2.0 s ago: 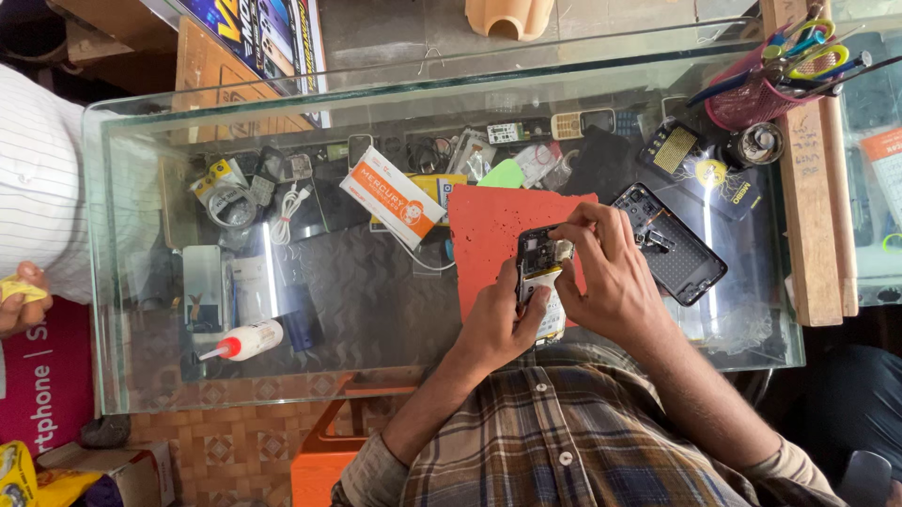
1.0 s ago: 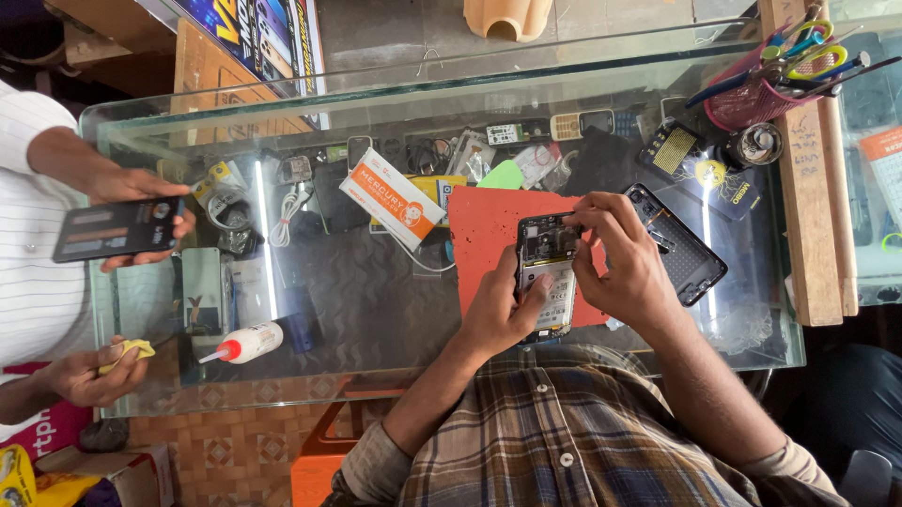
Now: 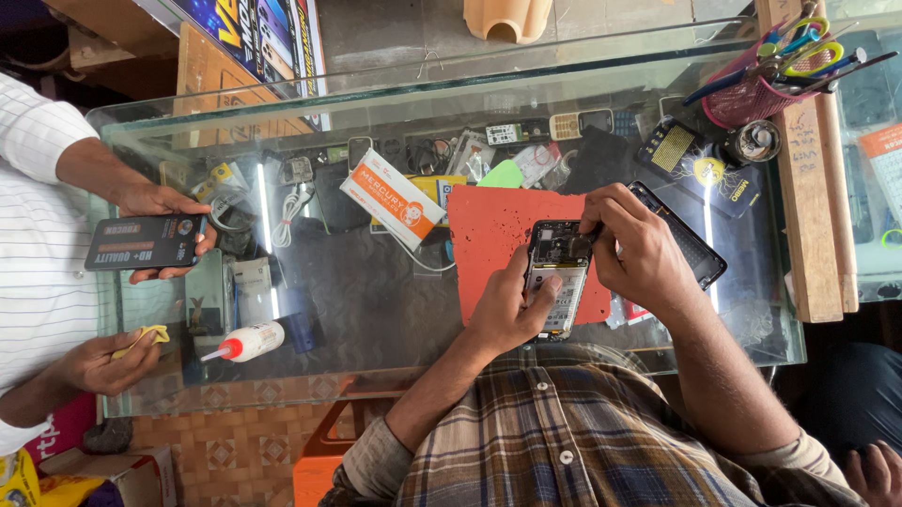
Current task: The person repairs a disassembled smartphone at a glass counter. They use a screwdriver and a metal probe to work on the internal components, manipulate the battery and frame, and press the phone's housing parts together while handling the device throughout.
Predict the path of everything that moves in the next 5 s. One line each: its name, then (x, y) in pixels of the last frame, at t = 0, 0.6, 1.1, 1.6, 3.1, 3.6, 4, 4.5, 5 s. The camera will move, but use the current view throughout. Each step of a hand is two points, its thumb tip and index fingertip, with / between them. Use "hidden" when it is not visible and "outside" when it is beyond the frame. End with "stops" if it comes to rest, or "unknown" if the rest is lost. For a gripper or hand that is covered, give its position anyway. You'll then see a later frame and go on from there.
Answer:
left hand: (555, 282)/(547, 261) (555, 277)/(544, 256) (560, 280)/(541, 249) (554, 280)/(543, 252) (548, 269)/(539, 260) (551, 274)/(538, 261) (560, 279)/(546, 271) (552, 274)/(543, 260) (543, 268)/(543, 257)
right hand: (608, 234)/(592, 227) (582, 246)/(563, 222) (575, 254)/(573, 227) (580, 251)/(570, 223) (583, 250)/(579, 228) (591, 255)/(571, 230) (594, 246)/(584, 236) (596, 243)/(581, 231) (650, 214)/(646, 196)

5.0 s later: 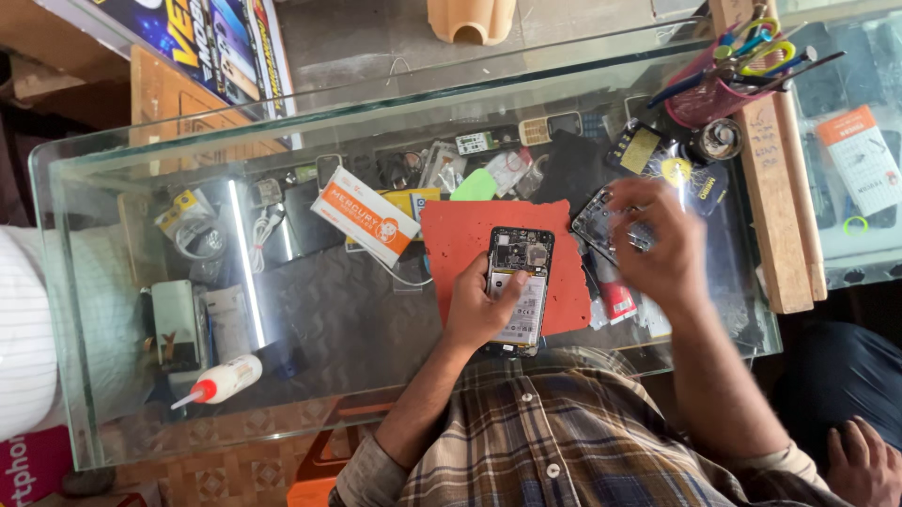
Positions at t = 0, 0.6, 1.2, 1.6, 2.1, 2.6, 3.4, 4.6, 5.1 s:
opened smartphone with exposed battery: (517, 289) (517, 289) (508, 295) (530, 310) (537, 315) (542, 319) (547, 337) (524, 328) (528, 327)
long metal pry tool: (779, 80) (790, 74) (595, 198) (669, 232) (663, 244) (646, 222) (682, 214) (704, 269) (677, 251)
left hand: (523, 276)/(522, 264) (524, 278)/(523, 264) (512, 282)/(511, 272) (535, 301)/(527, 288) (543, 303)/(536, 293) (547, 308)/(545, 283) (553, 329)/(549, 311) (521, 301)/(530, 288) (525, 300)/(530, 287)
right hand: (623, 216)/(617, 199) (861, 38)/(853, 50) (576, 205)/(582, 202) (610, 239)/(623, 232) (601, 243)/(614, 235) (606, 232)/(613, 225) (630, 240)/(641, 228) (640, 259)/(658, 253) (632, 253)/(634, 246)

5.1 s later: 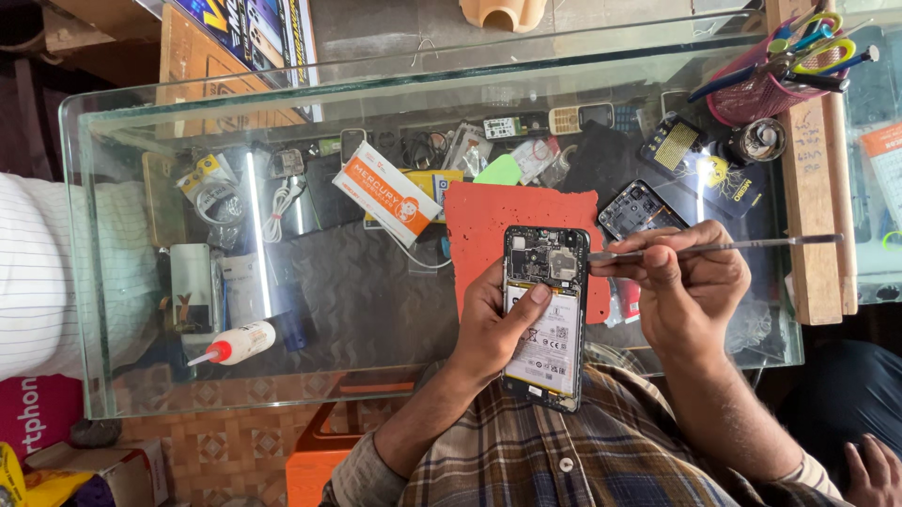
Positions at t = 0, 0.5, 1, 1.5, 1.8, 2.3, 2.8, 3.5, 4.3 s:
opened smartphone with exposed battery: (544, 318) (560, 344) (561, 341) (555, 347) (556, 346) (556, 345) (561, 350) (575, 367) (571, 364)
long metal pry tool: (716, 248) (690, 245) (674, 238) (666, 245) (674, 252) (710, 295) (720, 263) (638, 193) (613, 211)
left hand: (543, 291)/(549, 278) (552, 325)/(537, 267) (548, 294)/(554, 261) (541, 290)/(543, 272) (532, 288)/(534, 268) (526, 292)/(547, 264) (537, 300)/(565, 270) (571, 304)/(589, 291) (584, 316)/(587, 300)
right hand: (660, 251)/(662, 243) (644, 258)/(643, 256) (636, 252)/(632, 254) (627, 258)/(623, 260) (629, 263)/(628, 259) (632, 281)/(647, 273) (634, 269)/(655, 255) (622, 233)/(614, 233) (611, 233)/(593, 234)

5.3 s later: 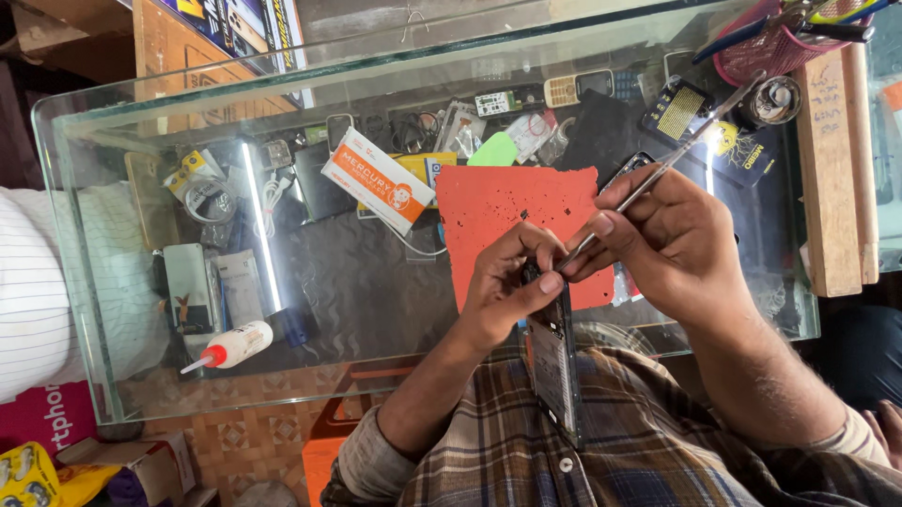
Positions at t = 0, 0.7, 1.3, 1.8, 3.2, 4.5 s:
opened smartphone with exposed battery: (552, 352) (545, 324) (548, 324) (555, 324) (571, 311) (577, 323)
long metal pry tool: (662, 168) (707, 322) (671, 312) (665, 212) (723, 197) (681, 196)
left hand: (554, 280)/(544, 268) (526, 247)/(526, 242) (532, 246)/(536, 237) (551, 250)/(557, 246) (577, 302)/(574, 251) (586, 316)/(587, 264)
right hand: (605, 219)/(606, 202) (637, 290)/(647, 293) (624, 296)/(642, 289) (631, 245)/(631, 203) (652, 222)/(667, 207) (647, 227)/(650, 218)

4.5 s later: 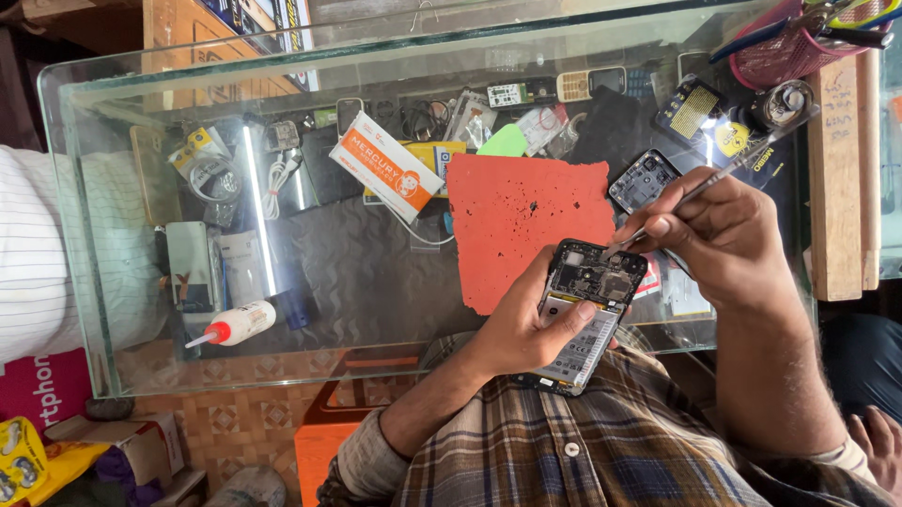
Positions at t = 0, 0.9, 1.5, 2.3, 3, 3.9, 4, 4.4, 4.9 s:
opened smartphone with exposed battery: (581, 317) (584, 328) (585, 331) (571, 326) (566, 322) (510, 260) (511, 253) stops
long metal pry tool: (691, 194) (765, 195) (726, 258) (662, 230) (709, 291) (623, 255) (616, 252) (594, 243) (594, 243)
left hand: (590, 310)/(593, 259) (589, 327)/(601, 248) (596, 327)/(603, 252) (565, 319)/(574, 269) (541, 286)/(571, 271) (502, 240)/(502, 209) (505, 235)/(504, 209) (511, 237)/(508, 213) (513, 239)/(510, 213)
right hand: (655, 224)/(659, 216) (689, 225)/(698, 212) (662, 249)/(671, 246) (653, 231)/(656, 224) (639, 266)/(661, 265) (700, 214)/(714, 193) (652, 241)/(661, 226) (621, 246)/(627, 237) (654, 222)/(657, 203)

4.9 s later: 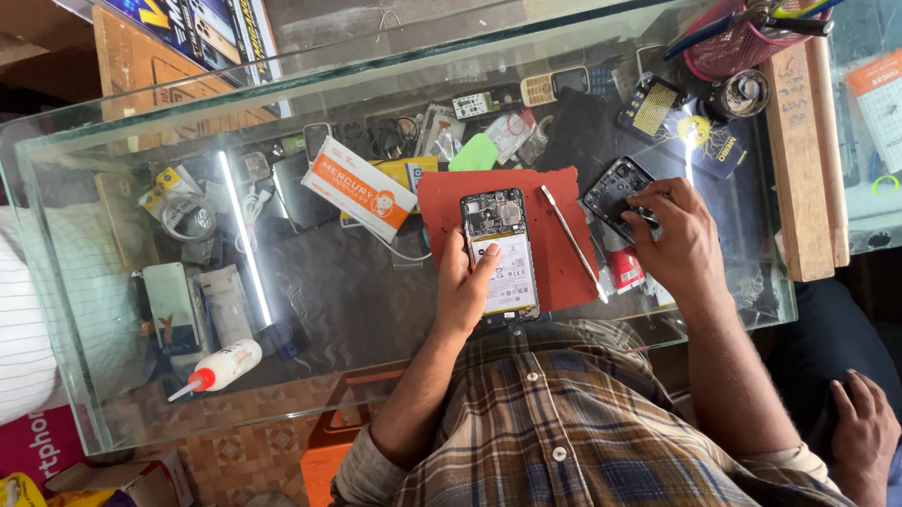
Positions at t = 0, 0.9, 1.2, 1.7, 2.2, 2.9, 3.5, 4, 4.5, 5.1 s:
opened smartphone with exposed battery: (500, 258) (508, 256) (503, 257) (501, 256) (501, 256) (501, 256) (501, 256) (503, 255) (502, 256) (535, 289)
tiny black phone component: hidden (639, 204) (632, 209) (620, 215) (621, 210) (623, 207) (559, 226) (564, 237) (546, 216) (541, 239)
left hand: (495, 246)/(489, 221) (506, 249)/(475, 214) (499, 241)/(482, 229) (614, 217)/(613, 214) (620, 213)/(619, 210) (610, 207)/(611, 207) (528, 252)/(456, 219) (536, 251)/(471, 209) (530, 261)/(478, 217) (534, 261)/(513, 210)
right hand: (631, 217)/(631, 198) (645, 206)/(652, 198) (641, 213)/(635, 205) (633, 213)/(623, 206) (629, 211)/(624, 199) (645, 217)/(635, 195) (568, 239)/(565, 220) (574, 230)/(569, 223) (559, 225)/(550, 208) (553, 246)/(555, 234)

